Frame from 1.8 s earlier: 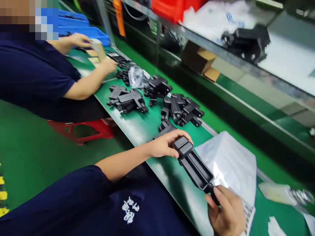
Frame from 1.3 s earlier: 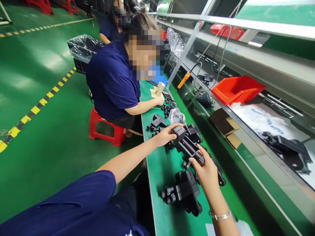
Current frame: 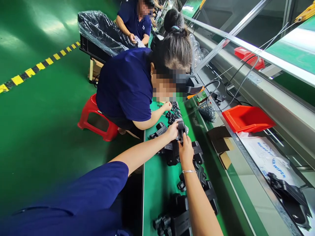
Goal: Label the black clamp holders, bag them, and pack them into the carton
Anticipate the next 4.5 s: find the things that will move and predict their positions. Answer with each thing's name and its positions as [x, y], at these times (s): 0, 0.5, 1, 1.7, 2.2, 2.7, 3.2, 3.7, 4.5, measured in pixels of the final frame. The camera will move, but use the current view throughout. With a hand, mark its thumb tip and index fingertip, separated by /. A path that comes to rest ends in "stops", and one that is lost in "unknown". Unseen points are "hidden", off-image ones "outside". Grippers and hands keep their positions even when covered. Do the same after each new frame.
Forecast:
black plastic clamp holder: [181, 131] [183, 133] [183, 134] [186, 135] [189, 141] [191, 146] [194, 153] [192, 184] [179, 189]
left hand: [180, 124]/[181, 121] [182, 122]/[182, 121] [182, 123]/[182, 122] [185, 124]/[185, 122] [186, 129]/[188, 125] [188, 132]/[190, 128] [186, 140]/[190, 133] [181, 181]/[185, 158] [173, 198]/[176, 179]
right hand: [180, 142]/[183, 134] [181, 143]/[184, 136] [181, 144]/[184, 137] [183, 146]/[186, 138] [188, 154]/[190, 145] [190, 159]/[193, 149] [198, 165]/[204, 155] [199, 199]/[201, 187] [183, 185]/[176, 179]

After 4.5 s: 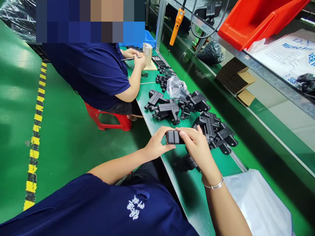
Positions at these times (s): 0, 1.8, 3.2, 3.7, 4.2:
black plastic clamp holder: [178, 138] [176, 145] [164, 135] [153, 136] [154, 143]
left hand: [176, 146]/[175, 131] [164, 150]/[171, 135] [156, 132]/[164, 122] [153, 123]/[163, 121] [151, 132]/[163, 129]
right hand: [178, 133]/[172, 131] [207, 193]/[196, 177] unknown

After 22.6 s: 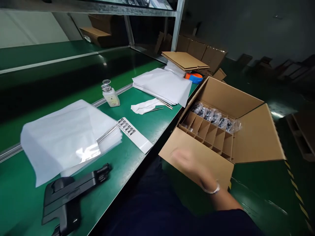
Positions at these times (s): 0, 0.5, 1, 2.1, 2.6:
black plastic clamp holder: [73, 197] [73, 197] [73, 197] [51, 213] [55, 206]

